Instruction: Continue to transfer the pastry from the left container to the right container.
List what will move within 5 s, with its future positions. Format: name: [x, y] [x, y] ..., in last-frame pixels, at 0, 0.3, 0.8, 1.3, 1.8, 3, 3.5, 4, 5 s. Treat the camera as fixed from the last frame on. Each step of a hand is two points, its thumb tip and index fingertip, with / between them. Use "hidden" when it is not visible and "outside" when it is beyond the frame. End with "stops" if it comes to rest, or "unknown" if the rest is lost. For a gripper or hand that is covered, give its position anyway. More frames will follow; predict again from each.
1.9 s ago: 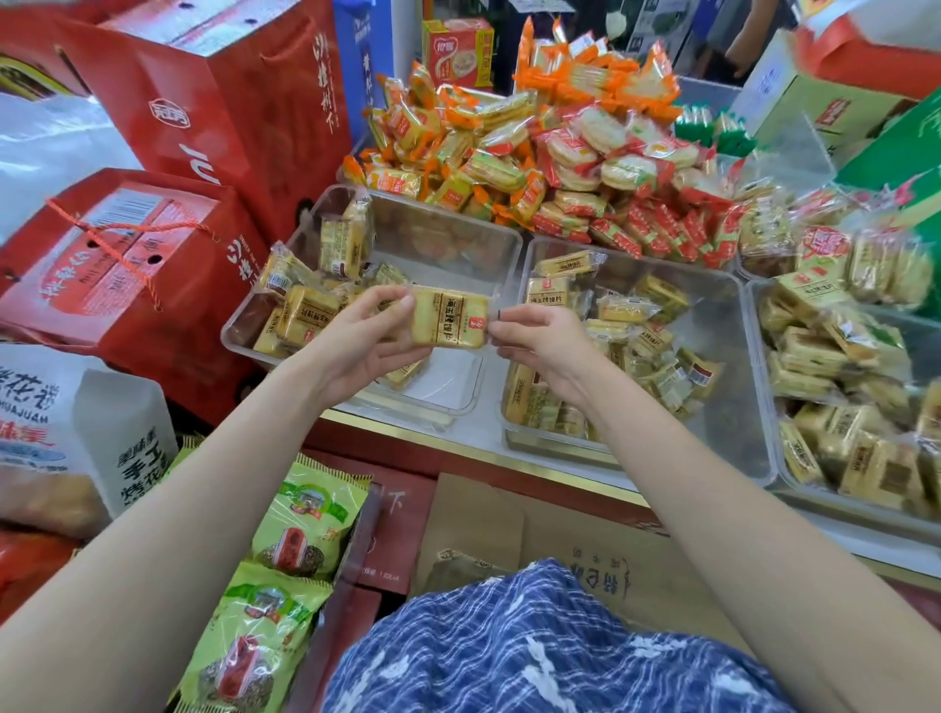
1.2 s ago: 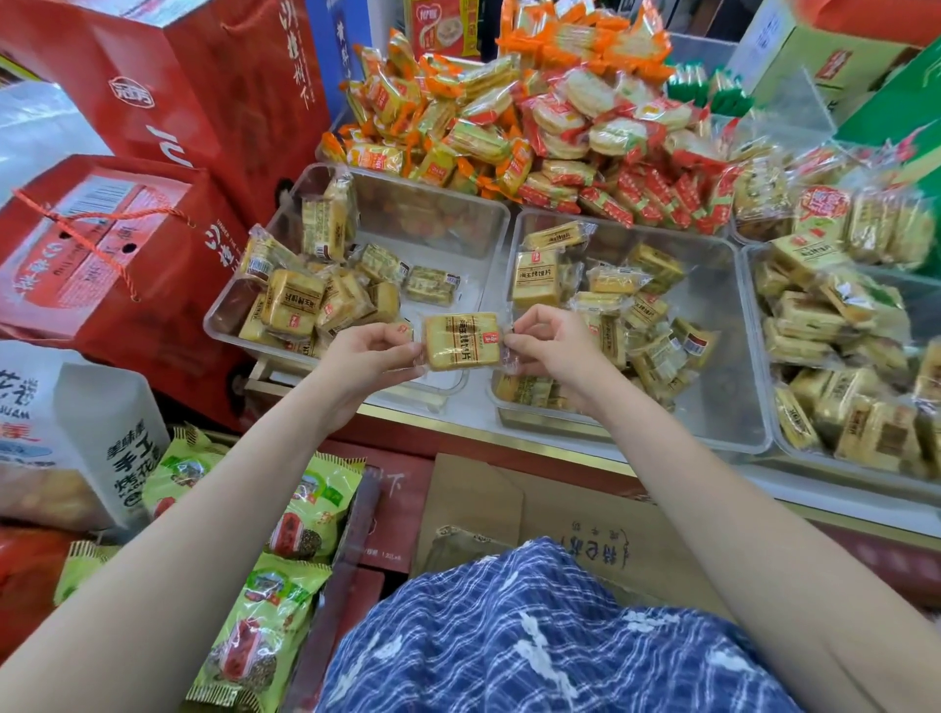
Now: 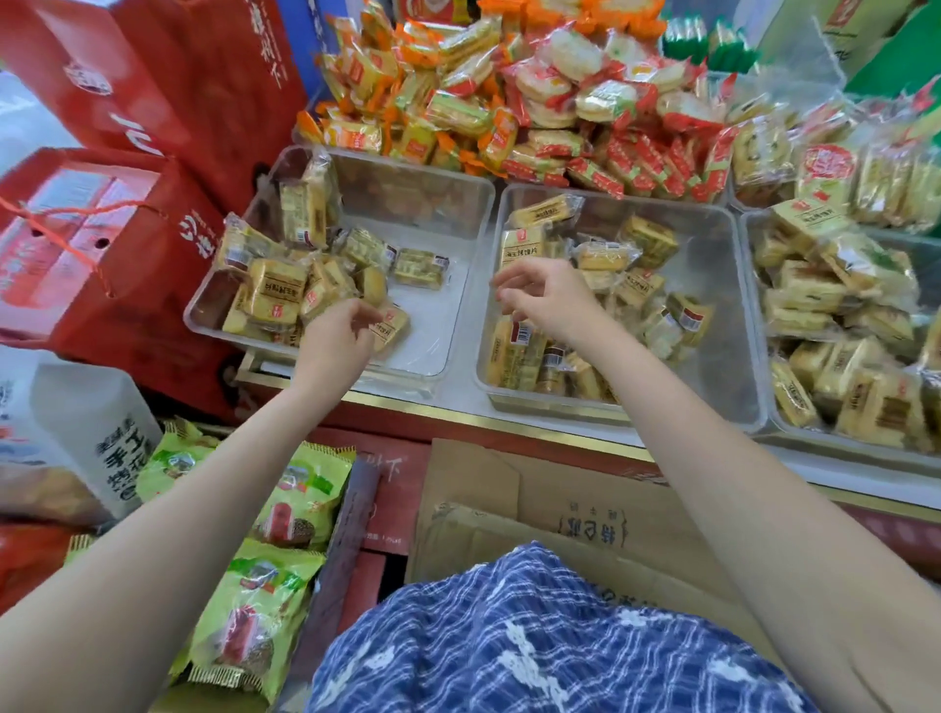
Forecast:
wrapped yellow pastry: [328, 285] [328, 285] [335, 282] [403, 272] [444, 302] [492, 324] [520, 321] [547, 335] hidden
left hand: [359, 328]/[379, 317] [307, 317]/[295, 288] [309, 311]/[295, 265] [326, 304]/[322, 270] [409, 318]/[403, 307] [451, 326]/[456, 299] [456, 344]/[471, 315] [413, 324]/[436, 313] [322, 314]/[317, 298]
right hand: [503, 291]/[491, 286] [388, 304]/[387, 279] [324, 312]/[329, 269] [420, 282]/[403, 250] [472, 303]/[472, 276] [539, 320]/[545, 305] [530, 348]/[544, 302] [535, 315]/[528, 284] [420, 321]/[379, 311]

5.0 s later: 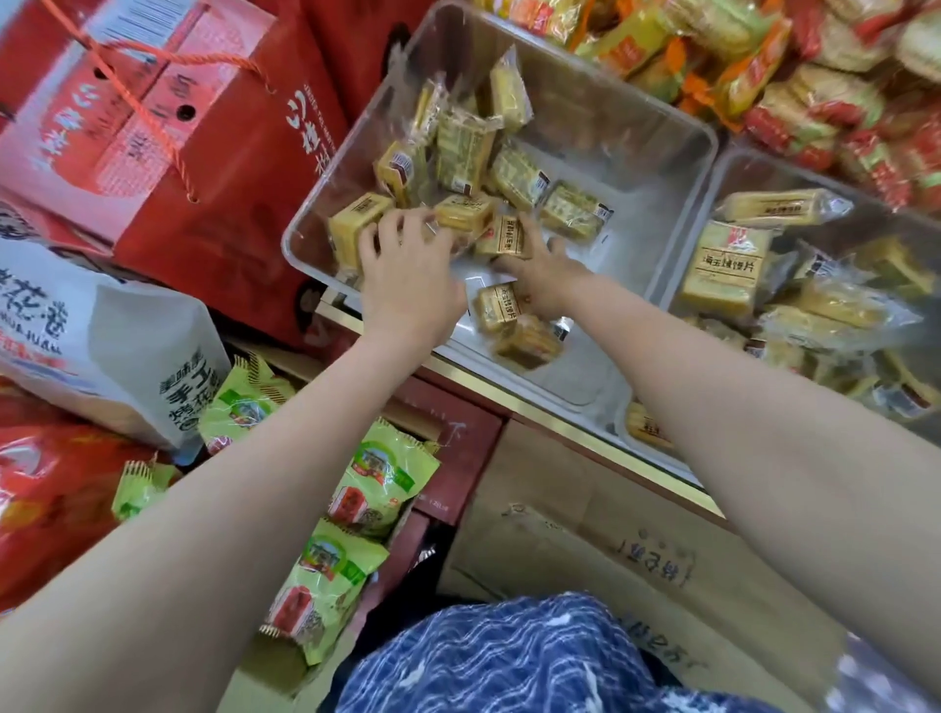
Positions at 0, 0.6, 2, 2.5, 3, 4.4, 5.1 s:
wrapped yellow pastry: [501, 235] [551, 272] [592, 303] [585, 304] [557, 322] [573, 307] [601, 295]
wrapped yellow pastry: hidden [595, 191] [651, 296] [638, 305] [624, 303] [655, 292] [687, 299]
left hand: [442, 271]/[437, 243] [530, 249]/[527, 242] [614, 318]/[564, 281] [584, 307]/[602, 307] [553, 326]/[549, 304] [577, 309]/[586, 269] [625, 327]/[597, 255]
right hand: [542, 292]/[494, 264] [556, 327]/[580, 254] [640, 371]/[702, 271] [650, 363]/[679, 284] [676, 340]/[694, 301] [733, 336]/[742, 257] [715, 367]/[753, 295]

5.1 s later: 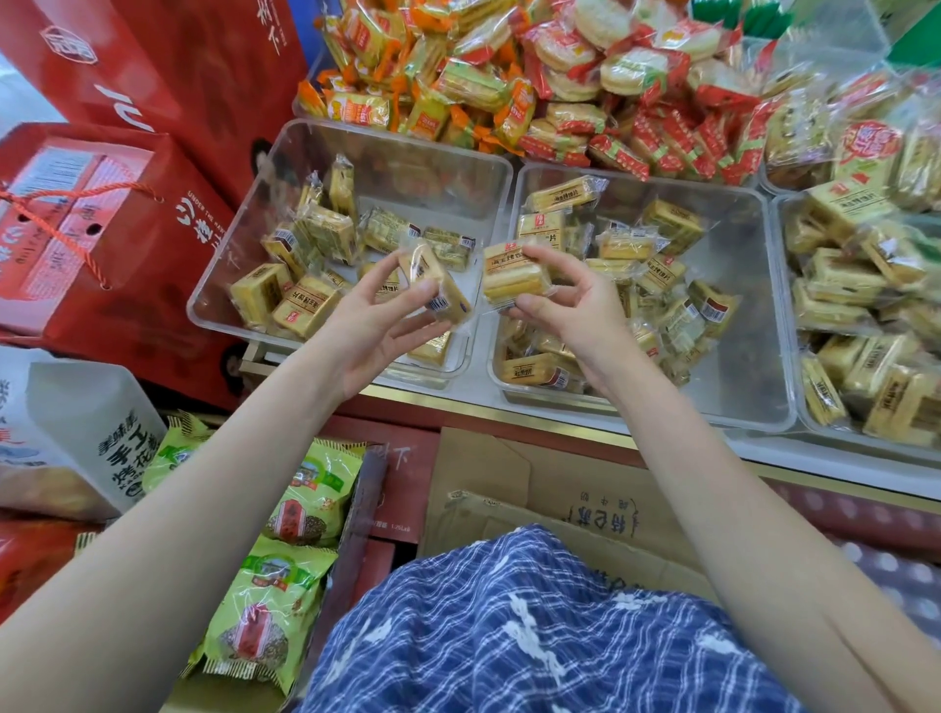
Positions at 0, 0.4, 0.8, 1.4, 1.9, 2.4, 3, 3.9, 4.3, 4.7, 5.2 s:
wrapped yellow pastry: [437, 282] [534, 283] stops
wrapped yellow pastry: [515, 275] [640, 217] stops
wrapped yellow pastry: [378, 281] [378, 281] [378, 281] [376, 285] [387, 279] [405, 299] [433, 295] [446, 278] [586, 232] stops
wrapped yellow pastry: [447, 247] [447, 247] [447, 247] [447, 247] [447, 247] [447, 247] [447, 247] [447, 247] [447, 247] [447, 247] [423, 270]
left hand: [433, 289]/[419, 253] [514, 311]/[542, 284] [462, 293]/[474, 263] [311, 299]/[305, 286] [332, 280]/[322, 281] [364, 278]/[364, 275] [394, 310]/[394, 269] [397, 297]/[391, 294] [407, 280]/[415, 271] [324, 288]/[315, 269] [316, 295]/[315, 281]
right hand: [518, 305]/[520, 248] [639, 277]/[647, 229] [573, 286]/[545, 271] [379, 317]/[381, 250] [372, 309]/[397, 250] [431, 289]/[438, 288] [482, 289]/[477, 290] [501, 281]/[494, 281] [648, 251]/[655, 228] [428, 281]/[426, 262] [440, 285]/[434, 254]

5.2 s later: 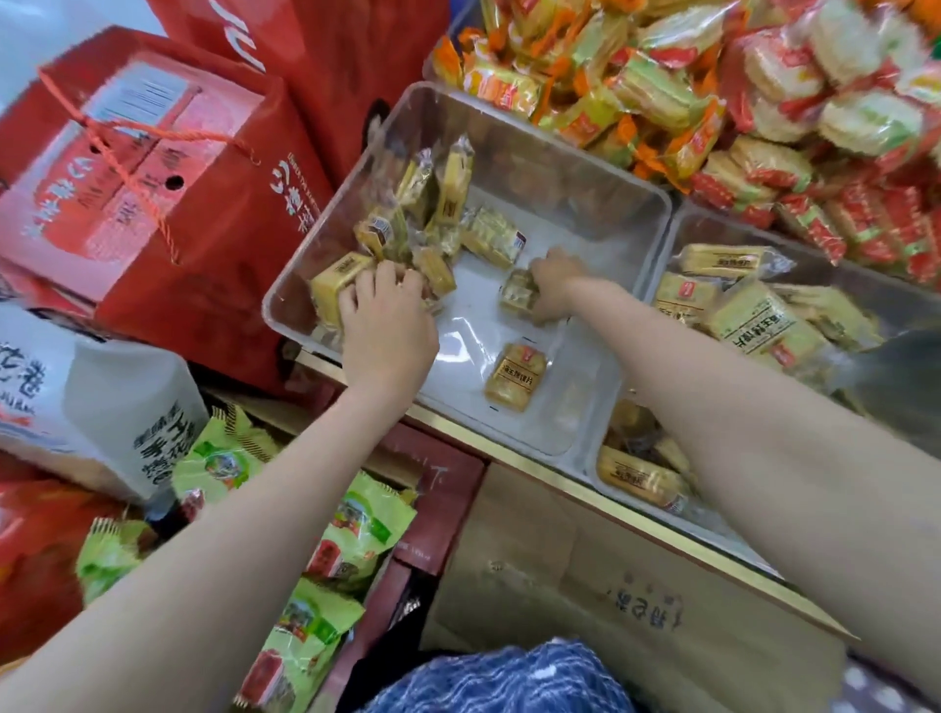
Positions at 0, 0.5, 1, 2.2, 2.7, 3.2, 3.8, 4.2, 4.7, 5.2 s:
wrapped yellow pastry: [516, 376] [518, 398] [540, 327] [604, 360] [612, 366] [608, 348] [742, 379] [859, 449] hidden hidden
wrapped yellow pastry: [522, 293] [490, 387] [593, 316] [713, 350] [758, 378] [777, 373] [909, 382] [889, 486] hidden hidden
left hand: [408, 309]/[409, 290] [411, 305]/[409, 287] [527, 337]/[524, 297] [599, 335]/[605, 325] [598, 407]/[625, 361] [587, 369]/[590, 342] [721, 376]/[725, 370] [865, 462]/[880, 418] [613, 378]/[642, 358] [403, 313]/[392, 271]
right hand: [537, 315]/[537, 275] [494, 414]/[492, 356] [561, 311]/[561, 301] [724, 365]/[743, 352] [737, 436]/[802, 342] [759, 422]/[824, 351] [929, 422]/[932, 418] outside [876, 407]/[843, 385] [458, 322]/[460, 261]

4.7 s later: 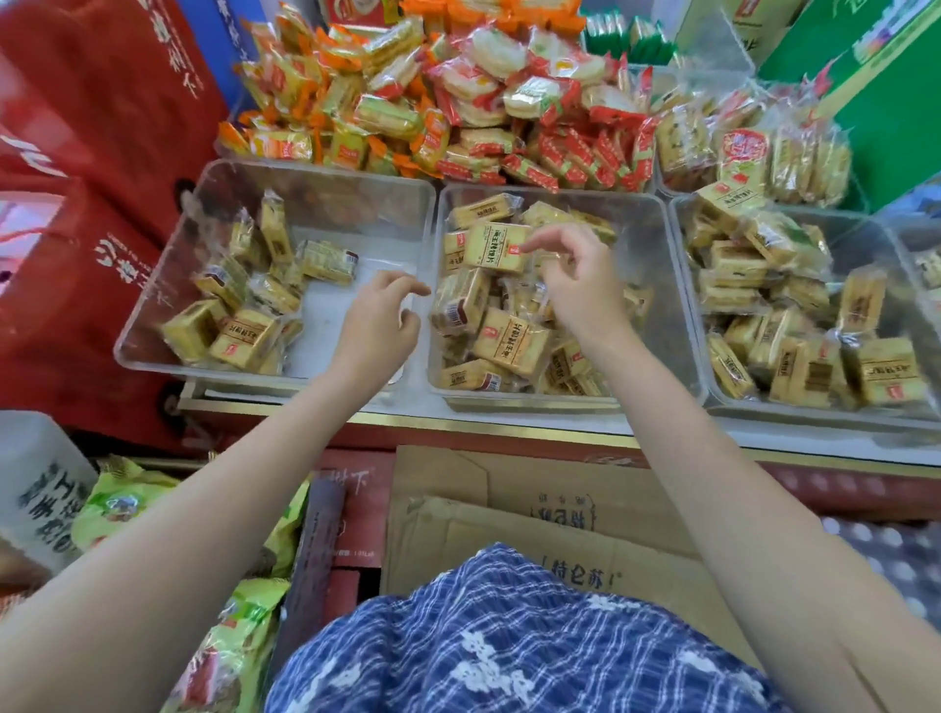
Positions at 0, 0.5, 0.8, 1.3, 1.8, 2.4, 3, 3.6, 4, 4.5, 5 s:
wrapped yellow pastry: [244, 338] [248, 326] [251, 320] [284, 279] [374, 277] [397, 279] [383, 273] [393, 254] [397, 265] [463, 258] [582, 250]
wrapped yellow pastry: hidden hidden [275, 295] [328, 256] [419, 273] [457, 268] [470, 259] [480, 265] [492, 251] [566, 284] [675, 280]
left hand: [402, 309]/[422, 290] [242, 325]/[225, 298] [264, 338]/[238, 303] [293, 293]/[263, 265] [396, 304]/[352, 240] [398, 305]/[372, 245] [362, 285]/[360, 269] [368, 283]/[366, 254] [377, 291]/[372, 261] [440, 288]/[445, 258] [578, 289]/[567, 276]
right hand: [549, 258]/[522, 250] [294, 320]/[285, 276] [248, 286]/[252, 284] [337, 267]/[331, 244] [409, 307]/[440, 208] [460, 278]/[474, 237] [478, 265]/[510, 196] [489, 290]/[524, 259] [506, 277]/[519, 223] [593, 295]/[585, 259] [676, 285]/[696, 282]

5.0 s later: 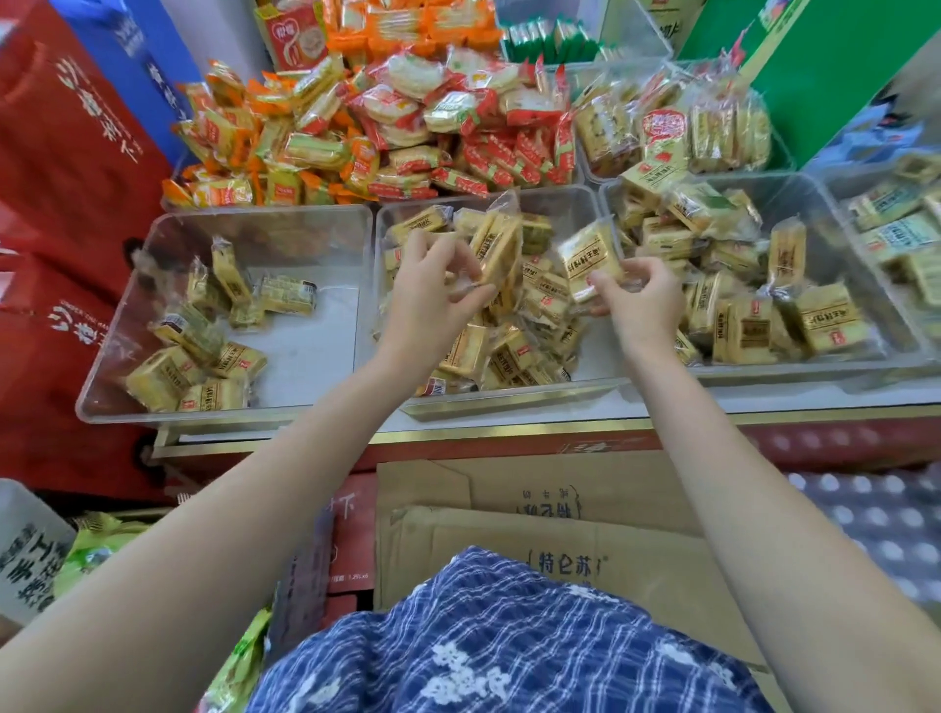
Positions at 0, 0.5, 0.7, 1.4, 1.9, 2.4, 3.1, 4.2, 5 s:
wrapped yellow pastry: [494, 247] [504, 271] [504, 271] [504, 271] [504, 271] hidden hidden hidden hidden
wrapped yellow pastry: [591, 262] [554, 302] [554, 302] [548, 303] [543, 303] [499, 289] hidden hidden hidden
wrapped yellow pastry: hidden [228, 271] [228, 271] [228, 271] [228, 271] [228, 271] [228, 271] [249, 269] [292, 216]
left hand: [490, 284]/[474, 274] [530, 334]/[564, 310] [488, 328]/[498, 302] [280, 354]/[287, 333] [418, 310]/[431, 295] [495, 321]/[483, 281] [287, 348]/[308, 331] [186, 359]/[184, 349] [287, 331]/[288, 297]
right hand: [595, 266]/[617, 261] [630, 282]/[612, 254] [594, 267]/[570, 249] [428, 253]/[400, 247] [528, 332]/[549, 282] [503, 268]/[515, 267] [407, 292]/[398, 284] [261, 301]/[250, 255] [307, 258]/[330, 244]

